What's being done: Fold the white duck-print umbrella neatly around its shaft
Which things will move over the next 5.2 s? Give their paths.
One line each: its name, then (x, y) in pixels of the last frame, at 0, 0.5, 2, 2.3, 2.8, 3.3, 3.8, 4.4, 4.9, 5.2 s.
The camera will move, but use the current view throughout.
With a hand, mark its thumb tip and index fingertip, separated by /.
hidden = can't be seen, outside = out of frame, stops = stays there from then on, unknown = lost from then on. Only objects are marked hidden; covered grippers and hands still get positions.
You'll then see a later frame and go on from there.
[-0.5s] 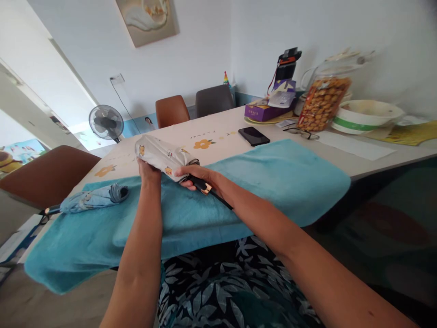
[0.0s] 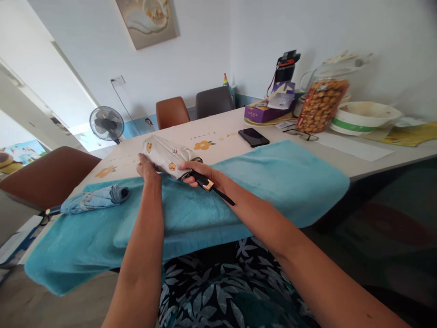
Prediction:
white duck-print umbrella: (172, 160) (175, 158) (176, 155) (177, 158) (199, 162) (203, 158) (190, 153) (185, 148) (184, 145) (182, 145)
left hand: (139, 153)/(147, 156) (138, 161)/(143, 162) (162, 142)/(172, 139) (137, 158)/(144, 154) (197, 152)/(191, 145) (200, 156)/(202, 149) (168, 144)/(168, 147) (155, 159)/(153, 159) (156, 153)/(158, 158) (155, 153)/(157, 160)

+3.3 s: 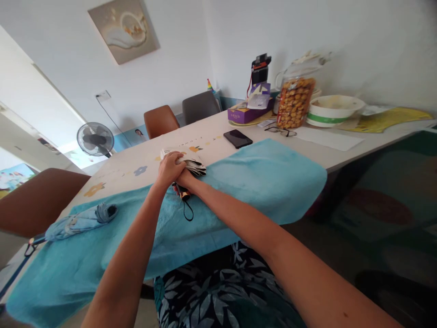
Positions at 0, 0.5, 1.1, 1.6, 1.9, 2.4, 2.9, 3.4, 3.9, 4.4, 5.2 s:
white duck-print umbrella: (188, 166) (175, 163) (169, 158) (168, 155) (166, 155) (163, 157) (166, 160) (158, 167) (159, 174) (170, 165) (179, 163)
left hand: (184, 164)/(186, 157) (151, 156)/(151, 160) (139, 173)/(138, 173) (140, 166)/(144, 171) (140, 167)/(143, 173) unknown
right hand: (169, 179)/(170, 177) (164, 180)/(171, 179) (169, 166)/(176, 174) (167, 171)/(175, 174) (169, 165)/(176, 170) (163, 165)/(172, 173) (164, 181)/(171, 185) (153, 190)/(157, 189) (160, 192)/(165, 191) (159, 183)/(164, 185) (166, 181)/(168, 181)

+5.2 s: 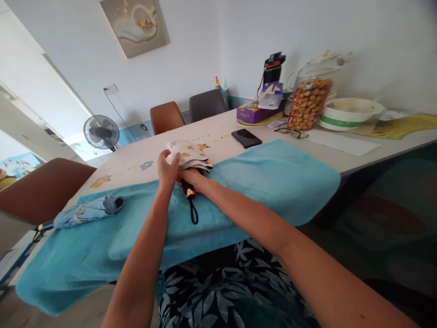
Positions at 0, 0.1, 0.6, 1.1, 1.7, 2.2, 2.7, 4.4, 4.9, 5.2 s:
white duck-print umbrella: (188, 159) (193, 159) (191, 158) (180, 155) (183, 151) (190, 148) (170, 157) (179, 154) (191, 155) (193, 156)
left hand: (180, 155)/(174, 153) (192, 159)/(187, 152) (175, 147)/(176, 149) (152, 165)/(150, 164) (155, 165)/(152, 166) (166, 155)/(166, 149) (158, 148)/(165, 146) (171, 150)/(178, 152) (192, 158)/(184, 147) (195, 159)/(198, 152)
right hand: (173, 175)/(176, 176) (175, 171)/(176, 175) (174, 174)/(178, 174) (178, 158)/(180, 166) (182, 158)/(185, 159) (178, 162)/(182, 167) (170, 177)/(177, 183) (170, 175)/(172, 173) unknown

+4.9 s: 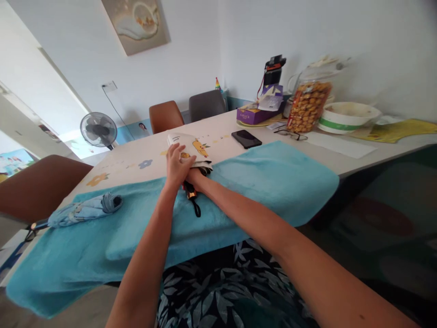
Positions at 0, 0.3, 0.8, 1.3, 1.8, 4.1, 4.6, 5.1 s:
white duck-print umbrella: (191, 155) (194, 155) (177, 153) (177, 151) (179, 150) (187, 156) (190, 159) (173, 153)
left hand: (192, 157)/(185, 147) (195, 159)/(198, 152) (151, 162)/(149, 159) (152, 168)/(148, 163) (151, 163)/(147, 158) (177, 154)/(170, 145) (196, 154)/(200, 151) unknown

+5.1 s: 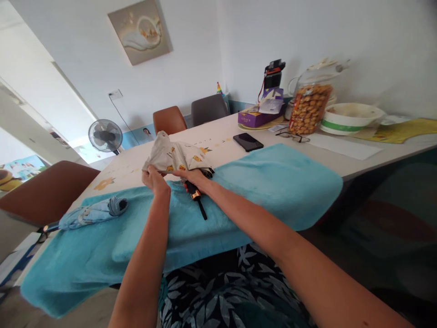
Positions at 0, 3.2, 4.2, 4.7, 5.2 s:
white duck-print umbrella: (176, 158) (180, 157) (194, 158) (201, 161) (182, 158)

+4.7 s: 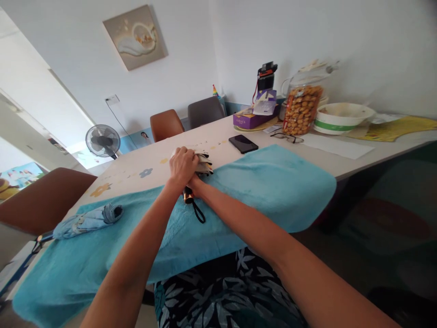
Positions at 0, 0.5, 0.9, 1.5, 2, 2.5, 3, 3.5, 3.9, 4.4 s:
white duck-print umbrella: (195, 165) (176, 162) (180, 159) (182, 156) (182, 156) (169, 163) (168, 167) (163, 173) (165, 170) (175, 163)
left hand: (194, 156)/(195, 158) (151, 170)/(150, 169) (150, 171)/(150, 171) (159, 175)/(158, 174) (172, 159)/(171, 152) (164, 159)/(170, 157) (154, 159)/(163, 155) (138, 177)/(141, 173) (142, 161)/(151, 158) (168, 160)/(171, 160)

